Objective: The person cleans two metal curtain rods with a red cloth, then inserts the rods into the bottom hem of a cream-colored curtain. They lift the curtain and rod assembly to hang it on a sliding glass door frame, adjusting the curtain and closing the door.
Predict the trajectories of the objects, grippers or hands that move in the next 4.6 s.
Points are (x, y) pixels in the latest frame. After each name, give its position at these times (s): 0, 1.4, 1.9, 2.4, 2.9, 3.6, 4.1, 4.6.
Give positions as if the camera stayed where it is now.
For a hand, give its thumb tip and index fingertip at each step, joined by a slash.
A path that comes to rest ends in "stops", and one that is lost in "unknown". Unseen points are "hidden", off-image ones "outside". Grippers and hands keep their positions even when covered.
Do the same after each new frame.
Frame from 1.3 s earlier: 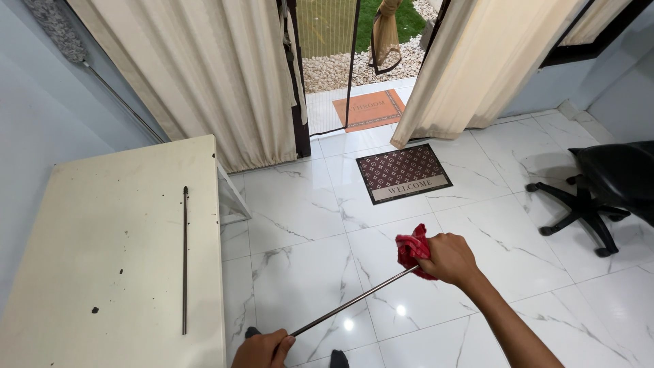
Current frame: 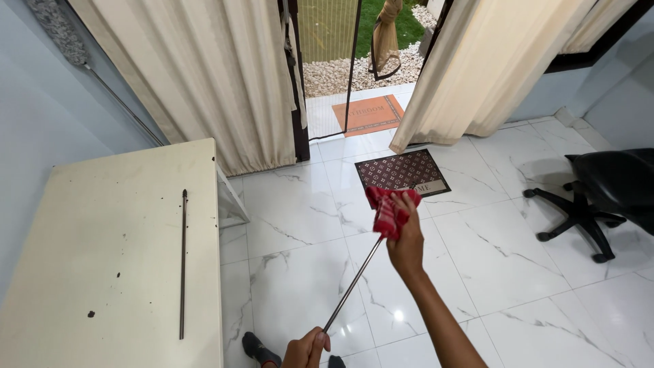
thin metal curtain rod with finial: (360, 274) (359, 233) (378, 252) (387, 261) (381, 265) (395, 238) (391, 245) (397, 230)
red checked cloth: (391, 211) (335, 276) (453, 213) (451, 181) (444, 195) (384, 234) (398, 215) (386, 225)
left hand: (321, 330)/(323, 349) (287, 323)/(332, 325) (322, 319)/(325, 343) (321, 327)/(316, 351) (315, 330)/(307, 349) (339, 310)/(337, 330) (331, 318)/(329, 317) (336, 304)/(336, 305)
right hand: (380, 230)/(386, 203) (328, 294)/(331, 269) (452, 222)/(460, 217) (472, 174)/(459, 161) (461, 180)/(447, 181) (405, 235)/(395, 227) (422, 216)/(415, 207) (412, 223)/(403, 212)

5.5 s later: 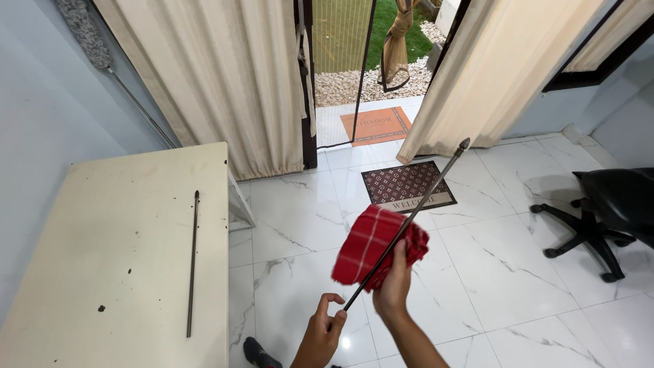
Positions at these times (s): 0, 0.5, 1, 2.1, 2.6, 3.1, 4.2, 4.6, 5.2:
thin metal curtain rod with finial: (406, 226) (414, 213) (402, 194) (393, 210) (383, 214) (361, 255) (160, 340) (166, 358) (166, 358)
thicker metal curtain rod with finial: (193, 264) (193, 264) (193, 264) (193, 264) (193, 264) (193, 264) (193, 264) (185, 271) (224, 256)
red checked cloth: (378, 246) (379, 247) (345, 281) (371, 238) (359, 246) (377, 226) (344, 280) (337, 287) (310, 298)
left hand: (345, 305)/(344, 307) (350, 299)/(339, 288) (349, 292)/(309, 261) (344, 299)/(342, 290) (338, 303)/(340, 302) (302, 336)/(308, 340) outside (195, 340)/(184, 338) (233, 328)/(230, 325)
right hand: (400, 245)/(389, 234) (402, 245)/(380, 234) (368, 277)/(354, 263) (397, 235)/(379, 224) (383, 242)/(368, 233) (402, 222)/(387, 209) (364, 267)/(354, 265) (356, 273)/(348, 272) (326, 280)/(318, 283)

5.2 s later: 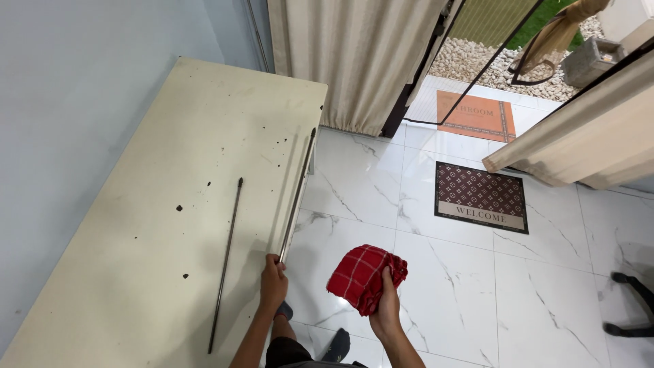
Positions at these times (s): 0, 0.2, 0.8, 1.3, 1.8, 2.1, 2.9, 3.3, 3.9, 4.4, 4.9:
thin metal curtain rod with finial: (225, 266) (225, 266) (231, 241) (215, 252) (384, 211) (541, 291) outside outside outside outside outside
thicker metal curtain rod with finial: (297, 198) (338, 200) (209, 241) (209, 241) (386, 230) (548, 325) outside outside outside outside outside
red checked cloth: (366, 277) (375, 277) (316, 278) (247, 247) (247, 247) hidden hidden hidden hidden hidden hidden
cream patterned curtain: (591, 128) (591, 128) (591, 128) (591, 128) (591, 128) (591, 128) (591, 128) (591, 128) (591, 128) outside outside
left hand: (280, 264)/(279, 260) (302, 272)/(303, 272) (225, 298)/(211, 306) (213, 315)/(211, 320) (310, 286)/(310, 285) (420, 333)/(418, 335) (563, 290)/(559, 293) outside outside outside outside
right hand: (389, 268)/(376, 264) (397, 266)/(384, 263) (323, 264)/(321, 263) (318, 251)/(317, 244) (363, 276)/(358, 261) (483, 321)/(465, 309) outside outside outside outside outside

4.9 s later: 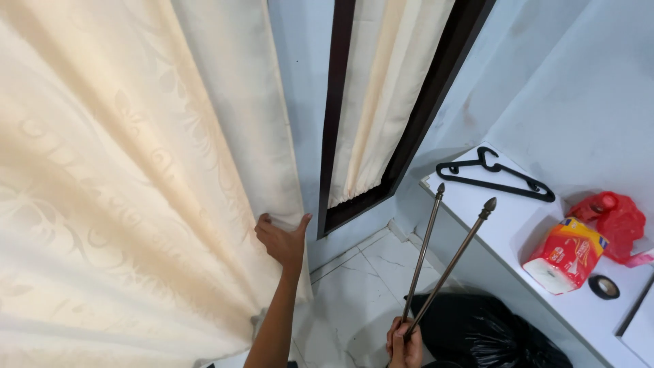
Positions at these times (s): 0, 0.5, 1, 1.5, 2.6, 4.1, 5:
thin metal curtain rod with finial: (421, 258) (396, 259) (373, 330) outside hidden outside outside
thicker metal curtain rod with finial: (442, 279) (418, 265) (361, 334) outside hidden outside outside
cream patterned curtain: (143, 174) (102, 209) (145, 242) (190, 286) outside outside outside
left hand: (304, 214)/(268, 218) (298, 268)/(292, 257) outside outside outside unknown
right hand: (399, 329)/(399, 332) (404, 330)/(402, 326) outside outside outside outside outside

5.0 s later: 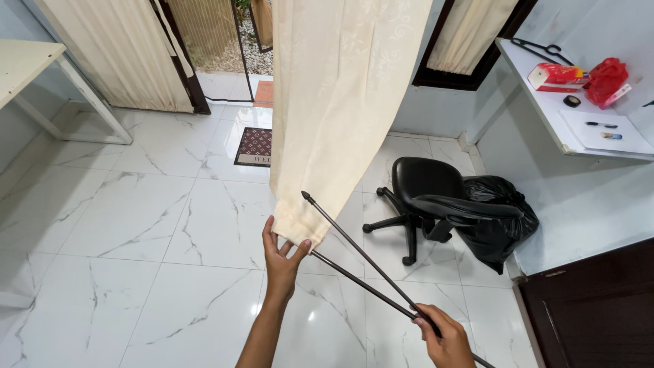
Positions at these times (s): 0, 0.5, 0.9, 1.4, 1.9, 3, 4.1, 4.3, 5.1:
thin metal curtain rod with finial: (370, 261) (343, 234) (362, 246) (401, 221) (402, 227) (398, 215) (390, 206) (388, 211) (456, 262)
thicker metal curtain rod with finial: (388, 302) (366, 293) (329, 266) (328, 244) (329, 253) (323, 245) (321, 232) (314, 240) (292, 232)
cream patterned curtain: (342, 102) (361, 128) (349, 125) (360, 140) (356, 139) (354, 134) (358, 132) (361, 133) (355, 129)
left hand: (310, 243)/(273, 218) (365, 283)/(360, 271) (341, 265)/(336, 255) (350, 266)/(352, 263) (337, 249)/(341, 265) (292, 214)/(294, 215) (334, 241)/(328, 243) (288, 212)/(286, 213) (311, 232)/(294, 217)
right hand: (417, 320)/(415, 306) (378, 295)/(375, 284) (403, 309)/(399, 305) (404, 297)/(403, 295) (407, 300)/(406, 297) (403, 289)/(403, 286) (395, 277)/(394, 275) (398, 283)/(397, 281) (444, 279)/(432, 280)

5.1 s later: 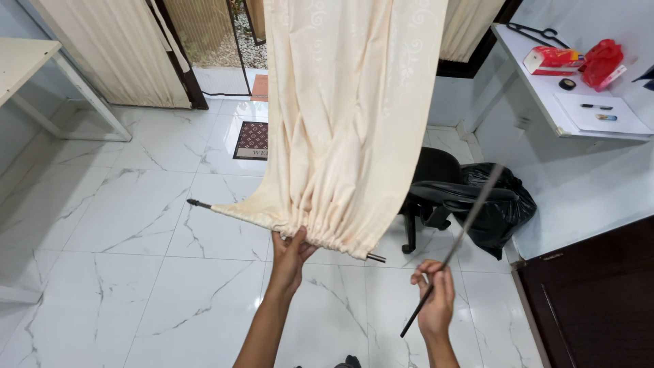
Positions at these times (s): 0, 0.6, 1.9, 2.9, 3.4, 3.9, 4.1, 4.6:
thin metal curtain rod with finial: (452, 252) (475, 279) (522, 292) (444, 262) (440, 258) (445, 260) (456, 262) (427, 256)
thicker metal curtain rod with finial: (286, 230) (287, 236) (293, 239) (259, 237) (240, 236) (244, 237) (242, 238) (252, 234)
cream patterned curtain: (345, 123) (338, 121) (336, 131) (335, 129) (328, 132) (341, 131) stops
left hand: (305, 229)/(288, 214) (292, 230)/(284, 216) (307, 237)/(293, 223) (290, 237)/(271, 223) (273, 234)/(255, 222) (270, 237)/(258, 226) (266, 237)/(254, 226) (280, 234)/(260, 226)
right hand: (440, 270)/(429, 272) (462, 275)/(454, 273) (421, 269)/(417, 253) (444, 264)/(440, 268) (470, 266)/(466, 271) (490, 263)/(481, 257) (514, 264)/(501, 260) (469, 258)/(450, 258)

